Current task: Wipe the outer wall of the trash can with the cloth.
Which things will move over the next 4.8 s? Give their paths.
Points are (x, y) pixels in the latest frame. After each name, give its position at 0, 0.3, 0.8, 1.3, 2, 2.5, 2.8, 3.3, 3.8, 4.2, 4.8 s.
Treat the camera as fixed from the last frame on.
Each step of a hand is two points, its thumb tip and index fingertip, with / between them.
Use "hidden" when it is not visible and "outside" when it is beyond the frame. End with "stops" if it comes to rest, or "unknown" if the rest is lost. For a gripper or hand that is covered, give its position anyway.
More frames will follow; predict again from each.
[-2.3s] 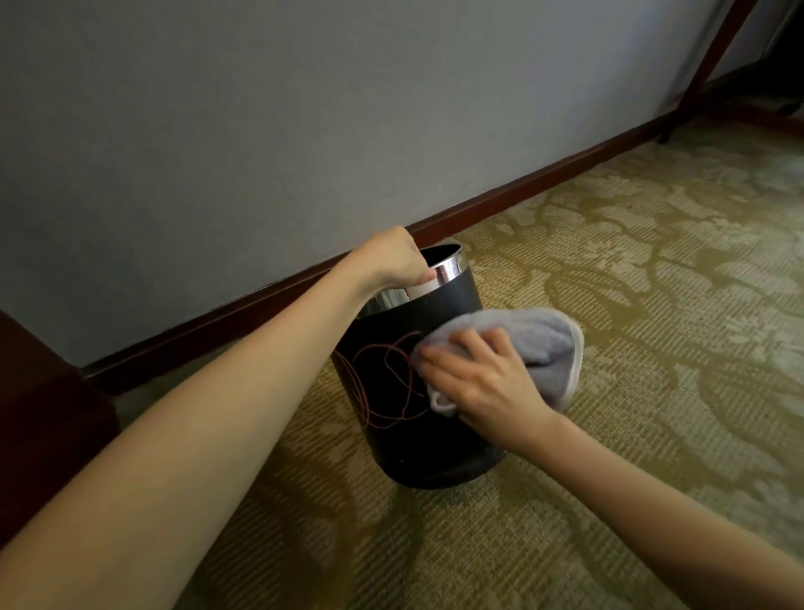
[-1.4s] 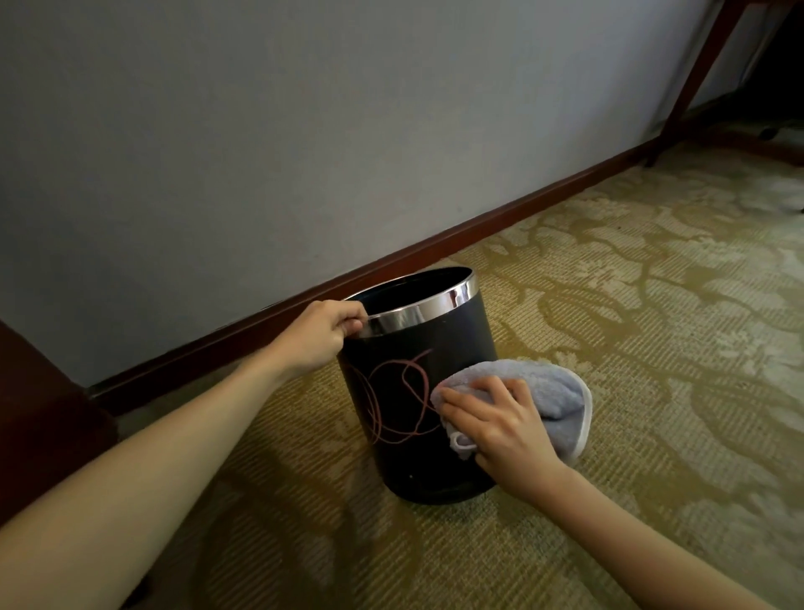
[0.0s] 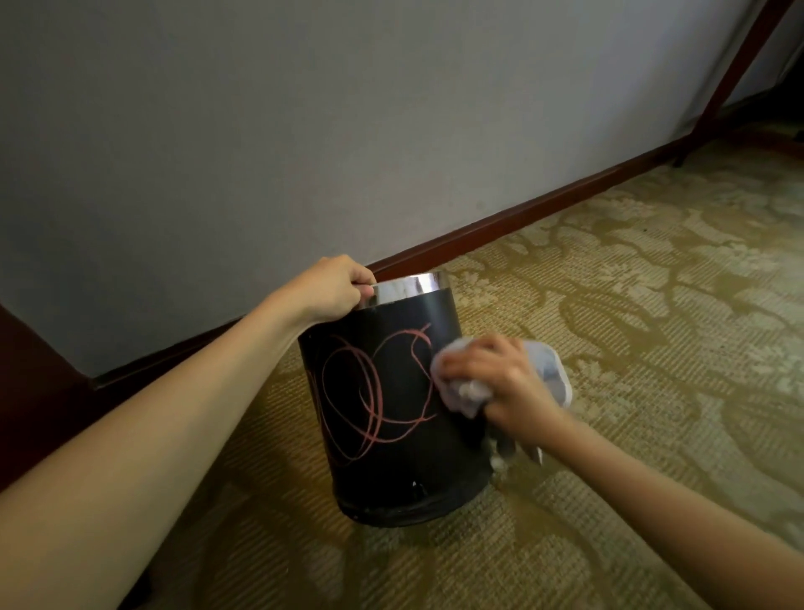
black trash can with chrome rim: (392, 396) (388, 396) (391, 404) (384, 404) (388, 401) (387, 397) (401, 401) (402, 401) (397, 395) (412, 400) (412, 401)
gray-blue cleaning cloth: (505, 380) (493, 376) (485, 339) (487, 394) (488, 375) (517, 459) (485, 340) (524, 426) (526, 456) (498, 338) (502, 353)
left hand: (370, 285)/(374, 304) (358, 287)/(364, 304) (359, 296)/(366, 312) (360, 294)/(363, 313) (362, 292)/(360, 313) (356, 289)/(361, 300) (374, 292)/(383, 299) (391, 290)/(393, 306) (381, 291)/(381, 301) (410, 293)/(399, 289) (405, 298)/(386, 295)
right hand: (472, 387)/(442, 372) (459, 389)/(429, 374) (450, 333)/(425, 324) (442, 403)/(414, 396) (441, 395)/(413, 379) (461, 493)/(444, 489) (441, 341)/(414, 329) (464, 456)/(444, 445) (468, 495)/(445, 481) (443, 343)/(421, 335) (446, 378)/(425, 365)

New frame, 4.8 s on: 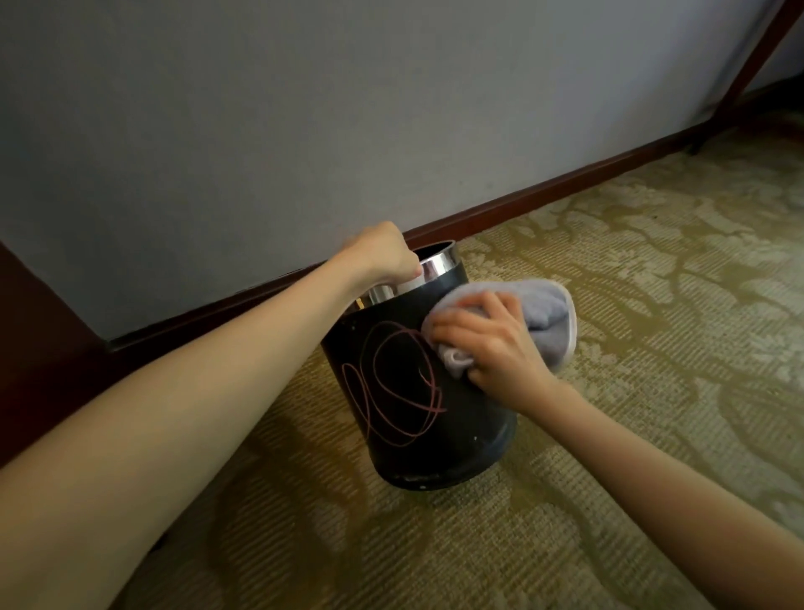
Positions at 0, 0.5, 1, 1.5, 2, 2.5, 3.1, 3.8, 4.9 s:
black trash can with chrome rim: (418, 367) (412, 364) (403, 359) (420, 363) (411, 357) (414, 385) (381, 383) stops
gray-blue cleaning cloth: (507, 323) (527, 422) (509, 398) (498, 316) (529, 421) (541, 447) (508, 436) stops
left hand: (415, 267)/(396, 265) (417, 260)/(392, 255) (409, 260)/(381, 258) (429, 262)/(398, 257) (403, 258)/(407, 263) (393, 301)/(393, 324) (369, 273)/(367, 294) (377, 278)/(385, 268) (326, 281)/(358, 270)
right hand: (452, 346)/(433, 332) (470, 448)/(447, 437) (460, 430)/(436, 405) (441, 333)/(429, 303) (476, 445)/(454, 413) (502, 455)/(477, 425) (472, 422)/(446, 393) (475, 450)/(446, 424) (460, 463)/(439, 447)

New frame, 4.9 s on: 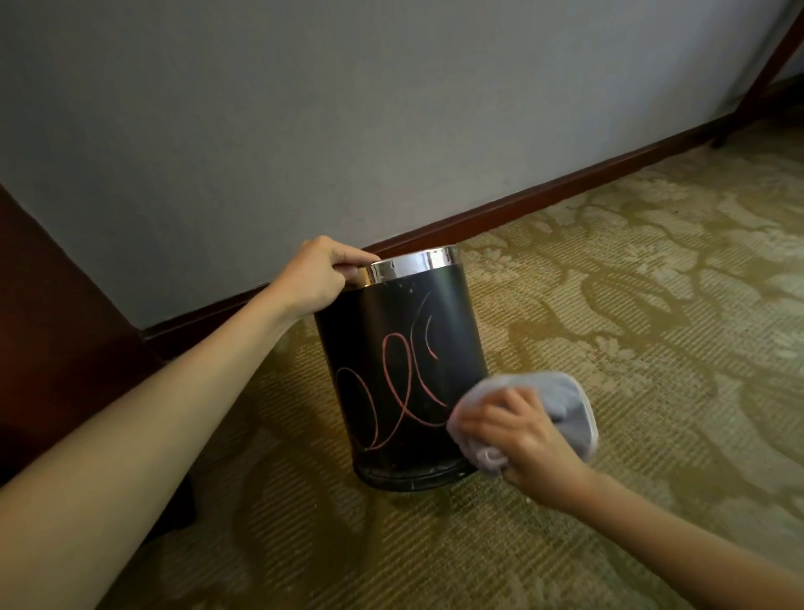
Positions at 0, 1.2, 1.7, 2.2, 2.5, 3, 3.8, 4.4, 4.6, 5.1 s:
black trash can with chrome rim: (402, 369) (419, 375) (428, 375) (430, 374) (422, 370) (437, 364) (433, 354) (436, 357) (435, 358) (417, 366)
gray-blue cleaning cloth: (528, 418) (533, 381) (529, 326) (529, 345) (536, 430) (535, 349) (550, 388) (561, 408) (567, 417) (538, 412)
left hand: (350, 271)/(380, 261) (378, 270)/(410, 263) (391, 273)/(424, 264) (396, 267)/(436, 263) (394, 262)/(424, 265) (412, 259)/(440, 257) (408, 243)/(437, 245) (378, 270)/(398, 282) (383, 276)/(402, 285) (368, 272)/(382, 265)
right hand: (479, 447)/(458, 431) (494, 406)/(466, 390) (489, 331)/(463, 309) (484, 352)/(461, 328) (484, 463)/(461, 446) (489, 357)/(468, 331) (498, 407)/(479, 387) (513, 420)/(493, 402) (530, 417)/(507, 397) (518, 373)/(498, 343)

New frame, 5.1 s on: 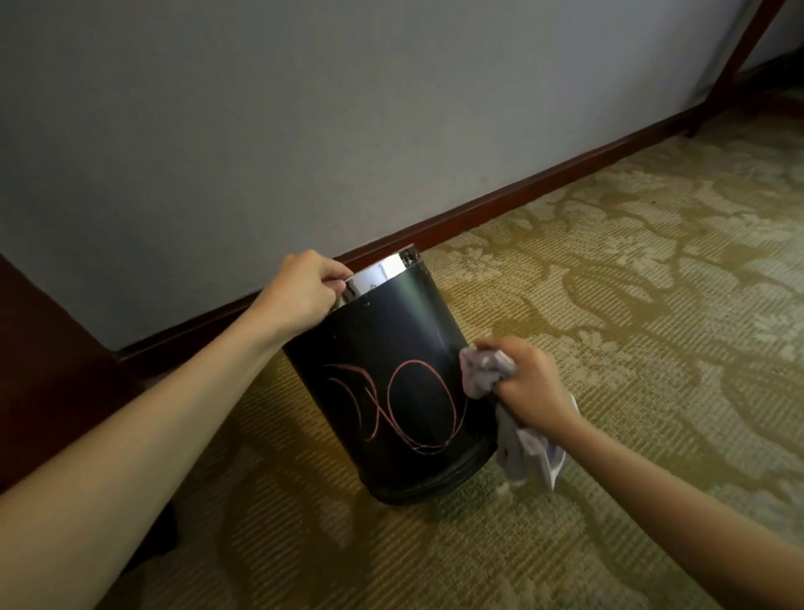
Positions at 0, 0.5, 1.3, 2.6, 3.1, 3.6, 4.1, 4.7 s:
black trash can with chrome rim: (392, 375) (394, 374) (375, 371) (398, 370) (395, 359) (390, 360) (413, 357) (414, 358)
gray-blue cleaning cloth: (516, 414) (492, 359) (498, 382) (520, 392) (524, 392) (497, 342) (489, 306) (488, 293)
left hand: (336, 282)/(351, 274) (332, 281)/(351, 274) (319, 279)/(342, 280) (368, 267)/(383, 264) (369, 255)/(383, 256) (358, 256)/(367, 259) (375, 253)/(391, 257) (383, 253)/(392, 251)
right hand: (495, 376)/(473, 346) (484, 380)/(458, 359) (471, 418)/(457, 414) (481, 431)/(463, 421) (484, 435)/(467, 421) (466, 375)/(445, 356) (467, 331)/(444, 315) (461, 311)/(439, 289)

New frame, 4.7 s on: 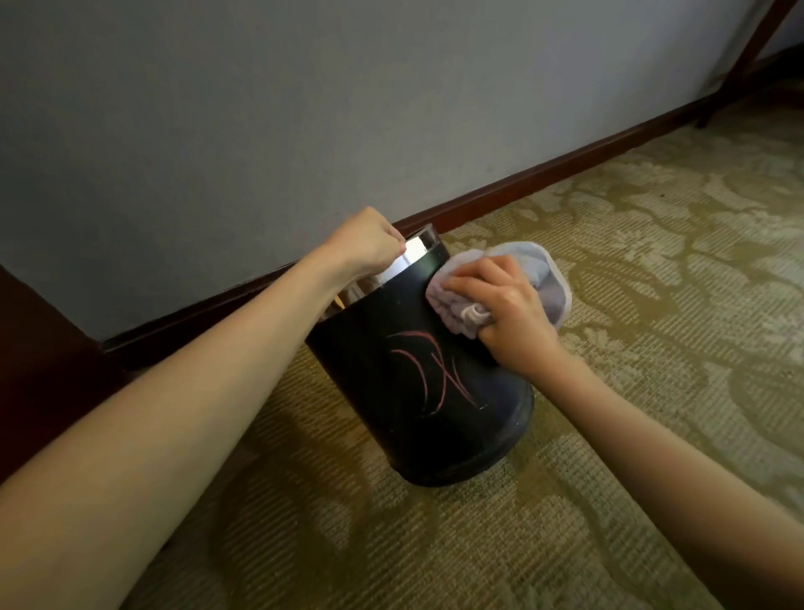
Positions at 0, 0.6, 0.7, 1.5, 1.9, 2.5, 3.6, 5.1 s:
black trash can with chrome rim: (420, 358) (423, 358) (415, 358) (394, 345) (437, 356) (444, 352) (454, 354) (393, 324)
gray-blue cleaning cloth: (501, 292) (508, 299) (509, 321) (542, 389) (523, 303) (542, 322) (584, 424) (501, 366)
left hand: (388, 246)/(399, 243) (390, 245)/(403, 245) (382, 245)/(395, 250) (302, 293)/(323, 280) (339, 298)/(361, 279) (367, 286)/(389, 273) (407, 289)/(425, 271) (367, 269)/(383, 280)
right hand: (471, 310)/(448, 286) (467, 321)/(448, 297) (471, 348)/(451, 321) (495, 427)/(479, 407) (491, 317)/(464, 300) (501, 340)/(478, 327) (538, 453)/(520, 440) (500, 334)/(519, 313)

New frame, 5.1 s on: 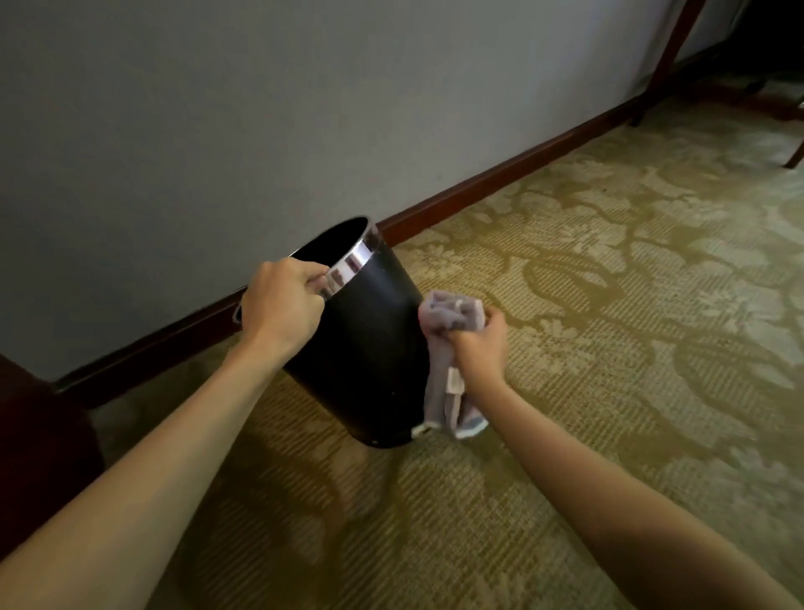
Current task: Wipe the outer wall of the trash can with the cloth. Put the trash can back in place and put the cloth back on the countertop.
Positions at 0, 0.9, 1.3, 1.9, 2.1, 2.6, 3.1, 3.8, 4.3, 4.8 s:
black trash can with chrome rim: (353, 333) (364, 345) (357, 351) (407, 369) (405, 355) (405, 355) (405, 355) hidden hidden hidden
gray-blue cleaning cloth: (452, 362) (398, 292) (463, 411) (586, 386) (589, 405) hidden hidden hidden hidden hidden
left hand: (308, 281)/(325, 290) (329, 318)/(349, 311) (324, 342)/(341, 321) (440, 398)/(462, 381) (450, 396)/(459, 376) unknown
right hand: (447, 331)/(465, 310) (394, 231)/(416, 231) (465, 356)/(483, 364) (589, 337)/(587, 326) (605, 351)/(588, 336) unknown

